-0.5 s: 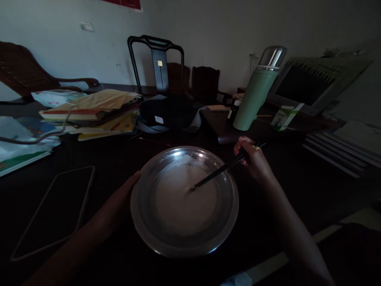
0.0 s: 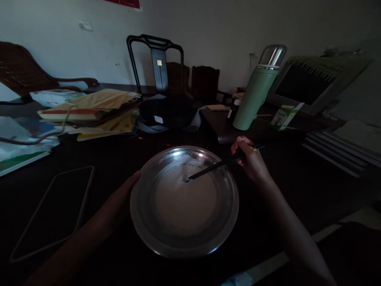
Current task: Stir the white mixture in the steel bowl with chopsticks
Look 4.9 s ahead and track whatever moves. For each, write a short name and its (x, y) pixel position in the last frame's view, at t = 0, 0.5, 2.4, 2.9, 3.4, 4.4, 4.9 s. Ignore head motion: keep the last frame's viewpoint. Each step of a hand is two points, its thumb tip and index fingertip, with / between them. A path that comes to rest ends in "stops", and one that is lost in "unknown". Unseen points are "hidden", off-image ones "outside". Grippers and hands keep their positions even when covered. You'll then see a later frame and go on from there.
pair of black chopsticks: (224, 163) (218, 166) (226, 174) (227, 163) (220, 166) (228, 168) (230, 167)
left hand: (145, 171)/(153, 178) (142, 171)/(137, 173) unknown

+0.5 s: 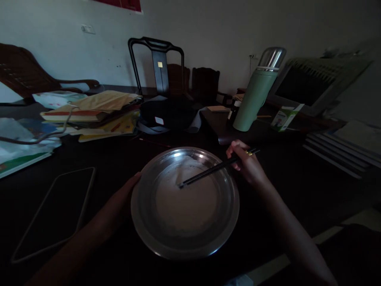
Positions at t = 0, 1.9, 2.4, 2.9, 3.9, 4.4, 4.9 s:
pair of black chopsticks: (218, 167) (226, 175) (227, 164) (220, 167) (229, 169) (230, 168) (218, 168)
right hand: (231, 141)/(232, 154) (234, 141)/(232, 153) (237, 139)/(235, 150) (233, 143)/(230, 154) (238, 138)/(236, 148) (242, 136)/(238, 147) (229, 146)/(229, 159)

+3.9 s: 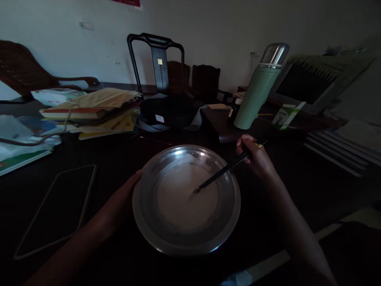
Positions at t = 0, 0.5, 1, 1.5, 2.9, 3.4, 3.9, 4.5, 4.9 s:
pair of black chopsticks: (230, 167) (231, 166) (219, 166) (222, 164) (227, 171) (228, 171) (230, 160) (229, 169) (233, 167)
right hand: (240, 136)/(237, 146) (244, 134)/(240, 145) (231, 144)/(231, 157) (232, 140)/(232, 150) (236, 140)/(234, 149) (236, 140)/(234, 150) (239, 137)/(237, 146) (237, 139)/(235, 149) (241, 138)/(239, 148)

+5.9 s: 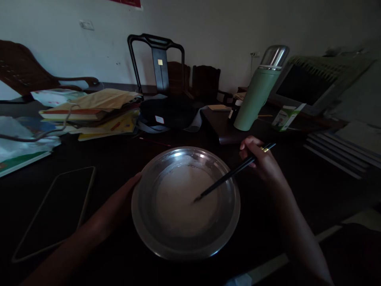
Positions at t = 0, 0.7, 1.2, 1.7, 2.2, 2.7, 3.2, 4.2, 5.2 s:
pair of black chopsticks: (235, 171) (228, 162) (224, 173) (217, 185) (221, 185) (217, 188) (206, 175) (225, 167) (228, 173)
right hand: (243, 139)/(240, 151) (237, 140)/(233, 152) (233, 148)/(230, 161) (228, 159)/(230, 173) (229, 159)/(233, 173) (227, 162)/(231, 174) (222, 157)/(224, 170) (234, 148)/(238, 163) (234, 144)/(240, 155)

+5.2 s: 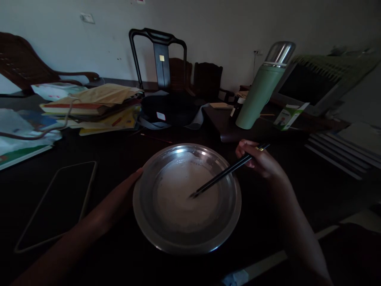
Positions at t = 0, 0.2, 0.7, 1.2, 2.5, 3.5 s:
pair of black chopsticks: (229, 170) (224, 162) (228, 174) (230, 166) (226, 170) (239, 155)
right hand: (236, 142)/(242, 153) (237, 140)/(242, 152) (234, 142)/(239, 153) (240, 138)/(244, 148) (235, 144)/(233, 156) (259, 128)/(253, 142)

